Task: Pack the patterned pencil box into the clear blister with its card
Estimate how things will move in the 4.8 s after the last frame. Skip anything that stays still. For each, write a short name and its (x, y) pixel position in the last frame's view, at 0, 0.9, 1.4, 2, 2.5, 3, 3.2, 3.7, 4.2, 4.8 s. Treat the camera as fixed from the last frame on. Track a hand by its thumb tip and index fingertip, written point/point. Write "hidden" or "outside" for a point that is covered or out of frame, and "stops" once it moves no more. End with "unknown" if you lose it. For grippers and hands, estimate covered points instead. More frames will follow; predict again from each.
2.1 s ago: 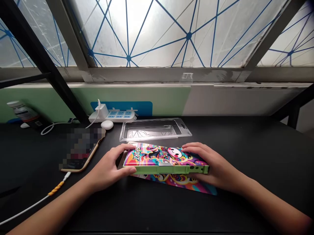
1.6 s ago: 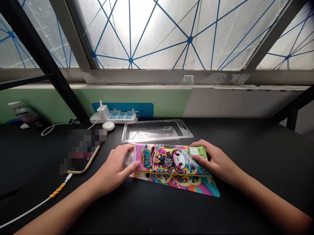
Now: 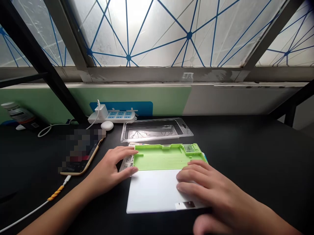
patterned green pencil box: (168, 167) (169, 159) (168, 137) (154, 130) (154, 130) (152, 130) (150, 131) (146, 136) (148, 142) (148, 145)
clear plastic blister: (156, 129) (156, 129) (156, 129) (156, 129) (158, 130) (154, 130) (151, 130) (148, 135) (149, 142) (151, 145)
colorful printed backing card: (129, 161) (129, 161) (129, 161) (129, 161) (165, 164) (169, 188) (187, 160) (199, 144) (205, 141) (208, 144)
left hand: (136, 166)/(138, 152) (127, 156)/(133, 144) (146, 156)/(137, 127) (137, 139)/(134, 128) (138, 141)/(142, 131) (137, 142)/(138, 130) (142, 143)/(142, 129) (143, 143)/(143, 131) (142, 155)/(146, 140) (143, 154)/(147, 143)
right hand: outside/(183, 197) (200, 167)/(199, 142) (196, 151)/(197, 129) (174, 135)/(171, 127) (160, 163)/(164, 150) (165, 162)/(172, 158) (181, 138)/(188, 141) (188, 129)/(189, 132) (186, 132)/(189, 136) (190, 131)/(194, 135)

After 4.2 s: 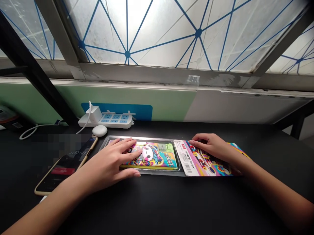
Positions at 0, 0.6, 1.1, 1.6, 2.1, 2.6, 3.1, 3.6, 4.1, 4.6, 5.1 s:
patterned green pencil box: (145, 155) (145, 160) (149, 164) (153, 171) (153, 171) (157, 162) (162, 154) (167, 145) (156, 158) (155, 159) (152, 156)
clear plastic blister: (146, 157) (148, 162) (151, 167) (156, 175) (135, 178) (148, 166) (159, 155) (167, 146) (157, 163) (156, 163) (152, 158)
colorful printed backing card: (212, 159) (215, 160) (205, 172) (216, 178) (191, 174) (168, 172) (167, 171) (171, 158) (156, 177) (155, 178) (153, 172)
left hand: (137, 172)/(143, 152) (139, 173)/(144, 157) (142, 184)/(152, 159) (121, 142)/(130, 133) (114, 151)/(133, 135) (128, 149)/(128, 135) (133, 143)/(131, 137) (123, 144)/(123, 148) (137, 159)/(139, 146) (137, 173)/(146, 148) (134, 151)/(129, 128)
right hand: (189, 143)/(191, 147) (194, 142)/(197, 146) (183, 147)/(186, 153) (191, 158)/(197, 159) (165, 154)/(169, 149) (159, 156)/(162, 145) (172, 154)/(176, 157) (184, 151)/(190, 151) (166, 176)/(165, 176) (172, 174)/(168, 146) (174, 169)/(169, 144)

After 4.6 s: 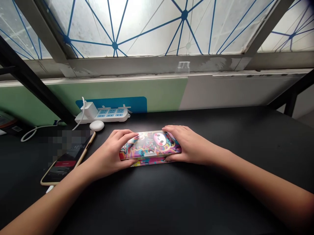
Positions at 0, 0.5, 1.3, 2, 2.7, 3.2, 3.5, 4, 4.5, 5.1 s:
patterned green pencil box: (150, 145) (147, 142) (150, 135) hidden hidden hidden hidden (125, 136) (125, 130) (142, 136)
clear plastic blister: (150, 147) (147, 142) (150, 136) (140, 141) (131, 145) (131, 146) (131, 146) (124, 137) (123, 129) (142, 137)
colorful printed backing card: (151, 161) (149, 156) (152, 130) (159, 138) (172, 139) (172, 138) (175, 138) (176, 136) (177, 137) (196, 132)
left hand: (134, 159)/(140, 136) (130, 139)/(123, 118) (132, 147)/(136, 136) (123, 137)/(122, 125) (134, 140)/(133, 130) (134, 138)/(132, 128) (134, 137)/(131, 129) (115, 131)/(114, 123) (143, 148)/(137, 131) (140, 148)/(129, 130)
right hand: (168, 157)/(161, 132) (169, 152)/(162, 129) (172, 140)/(171, 131) (164, 154)/(155, 139) (157, 159)/(148, 143) (155, 157)/(147, 142) (159, 158)/(151, 141) (167, 150)/(160, 137) (154, 155)/(146, 140) (176, 150)/(175, 139)

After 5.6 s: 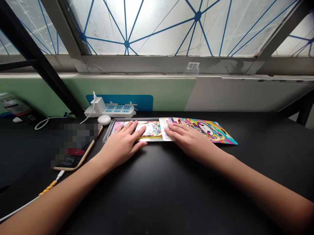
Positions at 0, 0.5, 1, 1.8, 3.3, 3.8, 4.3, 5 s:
patterned green pencil box: (143, 129) (140, 129) (156, 131) (160, 131) (159, 130) (168, 156) (163, 161) (167, 155)
clear plastic blister: (142, 131) (144, 130) (159, 131) (163, 132) (156, 125) stops
colorful printed backing card: (196, 131) (225, 137) (173, 166) (168, 159) (160, 142) stops
left hand: (146, 143)/(145, 127) (138, 135)/(139, 128) (155, 138)/(155, 133) (157, 145)/(160, 131) (147, 135)/(143, 120) (134, 168)/(147, 163) (132, 172)/(138, 146) (133, 176)/(127, 129)
right hand: (175, 138)/(166, 131) (198, 142)/(186, 144) (131, 201)/(126, 181) (134, 177)/(133, 168) (176, 135)/(176, 127) (205, 166)/(194, 165) (193, 175)/(188, 158) (194, 134)/(191, 135)

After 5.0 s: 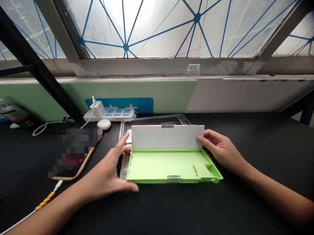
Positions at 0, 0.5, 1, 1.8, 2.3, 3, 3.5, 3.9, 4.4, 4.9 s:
patterned green pencil box: (171, 160) (174, 163) (177, 166) (170, 161) (165, 163) (176, 168) (177, 169) (176, 161) (176, 164) (156, 120)
left hand: (135, 183)/(127, 134) (138, 170)/(135, 151) (142, 168)/(144, 159) (140, 178)/(135, 138) (141, 180)/(141, 147) (129, 160)/(138, 146) (129, 153)/(138, 145) (127, 153)/(139, 147) (137, 185)/(138, 145) (141, 129)/(127, 110)
right hand: (197, 137)/(194, 138) (208, 179)/(198, 153) (201, 155)/(198, 149) (163, 145)/(164, 150) (167, 149)/(170, 153) (219, 193)/(198, 145) (214, 188)/(194, 149) (215, 176)/(196, 143) (209, 179)/(195, 145) (179, 134)/(174, 116)

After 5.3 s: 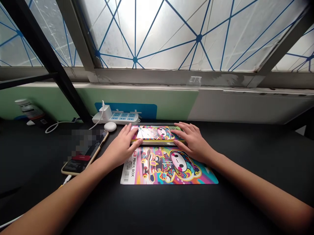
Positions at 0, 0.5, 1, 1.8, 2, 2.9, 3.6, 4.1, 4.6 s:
patterned green pencil box: (158, 134) (154, 134) (148, 134) (152, 146) (151, 147) (154, 153) (161, 161) (161, 161) hidden
clear plastic blister: (159, 136) (157, 134) (151, 134) (153, 147) (153, 147) (157, 153) (165, 161) (139, 162) hidden
colorful printed backing card: (168, 165) (169, 174) (175, 186) (213, 157) (210, 156) (217, 162) (219, 168) (192, 165) (169, 162)
left hand: (142, 140)/(139, 129) (142, 144)/(142, 134) (145, 144)/(143, 130) (147, 149)/(145, 144) (147, 150)/(146, 142) (153, 159)/(154, 145) (134, 135)/(144, 129) (120, 133)/(137, 131) (133, 145)/(135, 130)
right hand: (175, 142)/(170, 134) (161, 194)/(156, 171) (163, 169)/(169, 164) (197, 139)/(208, 148) (196, 138)/(200, 144) (192, 141)/(200, 146) (197, 153)/(201, 152) (164, 152)/(170, 151) (163, 154)/(163, 141)

